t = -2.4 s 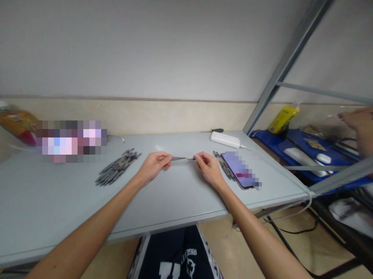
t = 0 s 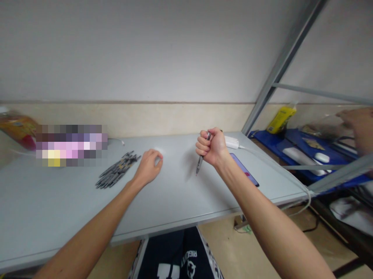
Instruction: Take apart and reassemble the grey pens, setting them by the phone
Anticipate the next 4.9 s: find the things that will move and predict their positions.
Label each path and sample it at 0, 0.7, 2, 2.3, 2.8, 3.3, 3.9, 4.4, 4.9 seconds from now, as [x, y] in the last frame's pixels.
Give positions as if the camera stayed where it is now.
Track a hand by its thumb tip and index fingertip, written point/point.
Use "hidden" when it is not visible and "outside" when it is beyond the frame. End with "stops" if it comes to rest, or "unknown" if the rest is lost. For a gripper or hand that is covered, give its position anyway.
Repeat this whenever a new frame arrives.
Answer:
grey pen: [203, 153] [205, 153] [200, 162] [202, 166] [206, 165] [208, 166] [210, 165] stops
left hand: [161, 160]/[163, 159] [162, 162]/[163, 162] [152, 160]/[156, 156] [147, 158]/[151, 152] [145, 163]/[151, 156] [145, 160]/[147, 156] [144, 160]/[148, 159] [145, 160]/[149, 158] [148, 161]/[153, 158]
right hand: [208, 127]/[210, 137] [208, 127]/[211, 135] [188, 152]/[189, 155] [192, 157]/[193, 154] [199, 155]/[202, 154] [201, 154]/[202, 155] [204, 154]/[206, 154] [204, 158]/[205, 153] [207, 158]/[205, 155]

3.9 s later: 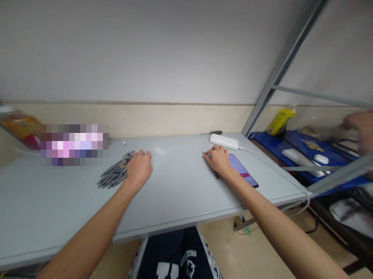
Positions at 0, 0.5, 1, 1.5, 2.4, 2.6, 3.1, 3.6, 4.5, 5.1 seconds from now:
grey pen: hidden hidden hidden hidden hidden hidden [173, 166] [183, 160] [183, 167] [176, 170]
left hand: [145, 160]/[149, 159] [146, 160]/[150, 158] [149, 161]/[154, 158] [149, 161]/[155, 159] [149, 161]/[154, 159] [150, 161]/[155, 159] [179, 169]/[178, 163] [173, 164]/[176, 162] [178, 170]/[181, 166] [173, 171]/[171, 176]
right hand: [204, 155]/[206, 155] [204, 158]/[205, 154] [208, 159]/[206, 156] [209, 158]/[207, 156] [213, 162]/[214, 154] [215, 162]/[214, 154] [181, 177]/[180, 167] [192, 159]/[192, 159] [186, 169]/[187, 172] [180, 166]/[182, 170]

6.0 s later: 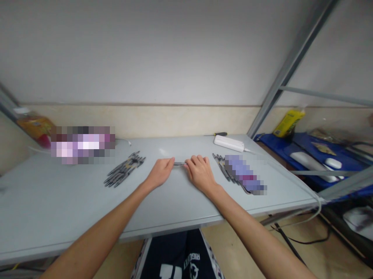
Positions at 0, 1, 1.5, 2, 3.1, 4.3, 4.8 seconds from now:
grey pen: [180, 164] [183, 160] [183, 158] [182, 158] [177, 154] [179, 156] [181, 157]
left hand: [175, 158]/[169, 170] [174, 156]/[173, 159] [171, 154]/[169, 157] [171, 154]/[168, 156] [160, 148]/[159, 162] [163, 149]/[161, 164] [170, 153]/[168, 159]
right hand: [184, 165]/[186, 164] [185, 166]/[188, 161] [190, 159]/[190, 160] [193, 156]/[191, 165] [198, 156]/[199, 151] [194, 159]/[195, 154] [193, 159]/[193, 155]

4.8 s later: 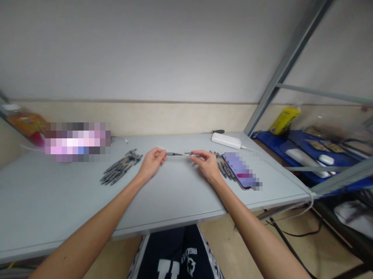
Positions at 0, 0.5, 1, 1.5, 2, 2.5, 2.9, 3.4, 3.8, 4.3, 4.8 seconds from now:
grey pen: [178, 154] [178, 152] [180, 155] [179, 155] [179, 155] [179, 157] [180, 159] [182, 159] stops
left hand: [167, 150]/[165, 156] [167, 151]/[163, 153] [169, 152]/[165, 154] [168, 151]/[164, 153] [168, 152]/[163, 154] [168, 153]/[164, 156] [170, 155]/[164, 157] [174, 159]/[171, 163] [177, 162]/[170, 171] [176, 161]/[173, 169] [176, 160]/[175, 167]
right hand: [190, 156]/[190, 153] [192, 154]/[192, 150] [190, 156]/[190, 156] [191, 153]/[190, 161] [190, 155]/[190, 162] [186, 162]/[185, 156] [186, 159]/[188, 167] [190, 155]/[193, 163] [189, 156]/[194, 165] [190, 155]/[194, 163] [192, 152]/[192, 161]

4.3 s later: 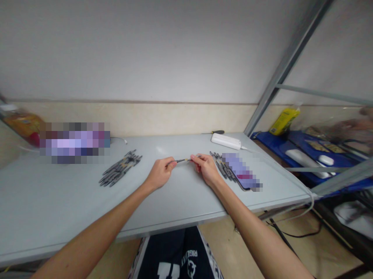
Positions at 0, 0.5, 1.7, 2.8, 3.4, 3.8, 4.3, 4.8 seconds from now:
grey pen: [184, 160] [184, 160] [207, 155] [208, 155] [205, 159] [204, 166] [211, 167] [212, 166]
left hand: [176, 162]/[173, 170] [176, 161]/[175, 168] [177, 166]/[176, 168] [175, 164]/[175, 168] [174, 162]/[173, 167] [166, 160]/[168, 161] [152, 159]/[154, 156] [152, 159]/[152, 157]
right hand: [190, 155]/[194, 163] [192, 153]/[192, 162] [213, 131]/[215, 141] [210, 128]/[212, 141] [208, 136]/[202, 143] [195, 156]/[194, 158] [204, 156]/[207, 156] [206, 155]/[208, 156]

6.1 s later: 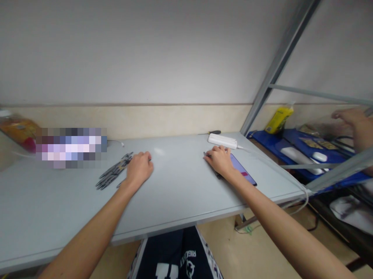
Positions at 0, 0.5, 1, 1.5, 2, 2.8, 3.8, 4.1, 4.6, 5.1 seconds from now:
grey pen: [134, 173] [146, 170] [173, 169] [174, 163] [171, 168] [172, 170] [180, 160] [179, 159] [177, 160] [176, 158]
left hand: [148, 161]/[150, 160] [158, 164]/[161, 161] [174, 170]/[174, 166] [171, 165]/[171, 164] [164, 166]/[165, 169] [169, 170]/[167, 167] [167, 159]/[168, 159] [168, 157]/[165, 161] [166, 155]/[162, 159] [165, 154]/[161, 157]
right hand: [206, 156]/[208, 156] [202, 155]/[203, 154] [172, 172]/[173, 171] [180, 161]/[180, 168] [175, 170]/[177, 178] [178, 172]/[173, 169] [187, 161]/[185, 159] [187, 160]/[187, 159] [188, 158]/[186, 165] [188, 160]/[186, 157]

